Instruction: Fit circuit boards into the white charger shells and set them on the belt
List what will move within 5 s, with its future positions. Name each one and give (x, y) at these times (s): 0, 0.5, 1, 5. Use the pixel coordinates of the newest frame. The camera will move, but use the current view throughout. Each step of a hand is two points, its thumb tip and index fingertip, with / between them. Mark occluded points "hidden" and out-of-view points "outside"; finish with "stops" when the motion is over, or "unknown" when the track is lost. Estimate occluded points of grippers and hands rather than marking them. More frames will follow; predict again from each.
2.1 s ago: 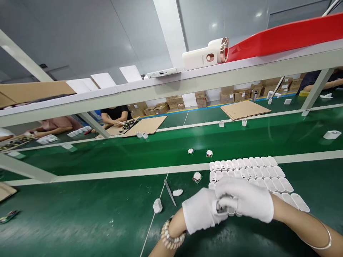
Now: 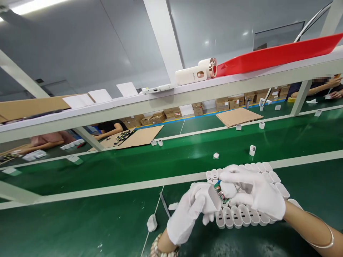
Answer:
white charger shell: (211, 199) (211, 203) (211, 205) (215, 227)
circuit board with white pad: (226, 191) (223, 200) (221, 202) (212, 230)
left hand: (205, 193)/(216, 191) (208, 196)/(216, 195) (209, 197)/(216, 194) (227, 228)/(228, 219)
right hand: (228, 198)/(218, 179) (224, 218)/(235, 216) (220, 220)/(229, 223) (215, 246)/(197, 208)

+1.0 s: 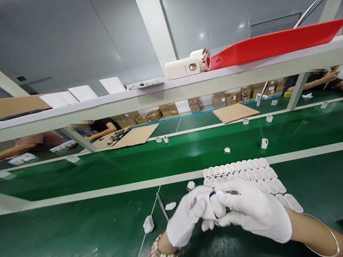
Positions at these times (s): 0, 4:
white charger shell: (207, 206) (211, 228)
circuit board with white pad: (217, 205) (206, 237)
left hand: (205, 198)/(213, 193) (224, 228)/(225, 219)
right hand: (216, 224)/(226, 226) (211, 250)/(193, 209)

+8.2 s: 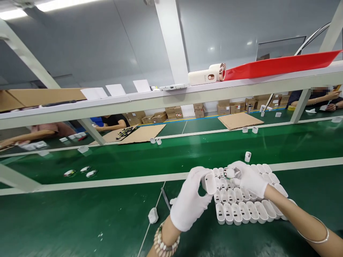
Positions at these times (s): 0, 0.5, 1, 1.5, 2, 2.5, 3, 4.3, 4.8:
white charger shell: (210, 183) (221, 183) (225, 184) (225, 186) (227, 190) (228, 208) (227, 208) (218, 152) (223, 154)
circuit board with white pad: (229, 173) (229, 190) (230, 193) (226, 195) (227, 196) (222, 216) (223, 213) (219, 151) hidden
white charger shell: (213, 171) (213, 171) (213, 171) (213, 171) (213, 171) (213, 171) (213, 171) (210, 175) (190, 165)
left hand: (209, 187)/(212, 173) (211, 192)/(218, 175) (214, 193)/(218, 179) (216, 196)/(220, 181) (216, 199)/(222, 182) (225, 211)/(231, 205) (237, 213)/(234, 219) (208, 183)/(211, 173) (191, 164)/(191, 169)
right hand: (233, 179)/(229, 174) (235, 199)/(230, 180) (235, 206)/(237, 209) (230, 209)/(231, 208) (229, 209)/(232, 210) (224, 228)/(205, 187) (227, 202)/(228, 211) (215, 157)/(217, 156) (211, 163)/(210, 159)

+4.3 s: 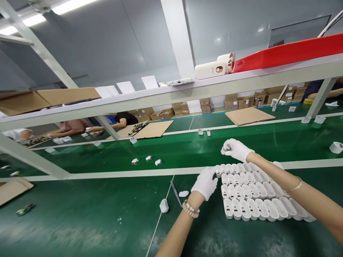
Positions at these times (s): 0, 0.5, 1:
white charger shell: (226, 148) (231, 151) (237, 154)
white charger shell: (218, 171) (197, 160) (190, 166)
left hand: (215, 179)/(219, 169) (199, 159)/(199, 164) (198, 170)/(192, 155)
right hand: (223, 153)/(225, 152) (219, 159)/(218, 155) (198, 179)/(199, 177)

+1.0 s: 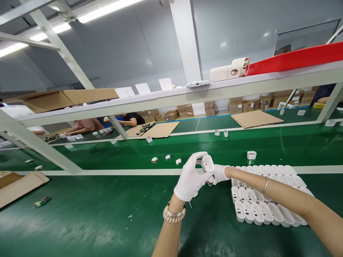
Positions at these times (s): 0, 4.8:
white charger shell: (207, 164) (245, 198)
circuit board with white pad: (211, 180) (241, 201)
left hand: (212, 170)/(206, 155) (252, 205)/(249, 189)
right hand: (207, 180)/(208, 178) (240, 209)/(219, 187)

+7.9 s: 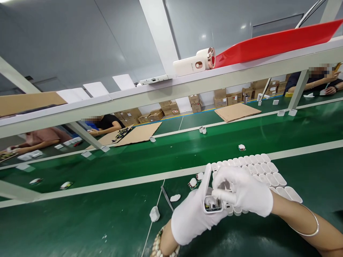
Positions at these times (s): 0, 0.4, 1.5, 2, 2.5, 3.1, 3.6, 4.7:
white charger shell: (213, 204) (207, 187) (233, 148) stops
white charger shell: hidden (219, 207) (220, 206) (212, 203) (210, 188) (214, 192) (215, 195) (223, 219)
circuit board with white pad: (242, 147) (242, 147) (242, 147) (272, 144) (266, 130) (225, 188) (225, 195) (233, 221)
left hand: (221, 205)/(225, 175) (211, 187)/(211, 179) (224, 221)/(222, 216) (213, 208)/(212, 204) (213, 192)/(213, 187) (215, 195)/(216, 177) (214, 196)/(216, 180) (234, 215)/(229, 210)
right hand: (215, 196)/(218, 195) (206, 190)/(213, 187) (234, 139)/(235, 137) (266, 137)/(268, 137) (257, 129)/(257, 127) (232, 198)/(225, 183) (226, 207)/(232, 210) outside/(222, 230)

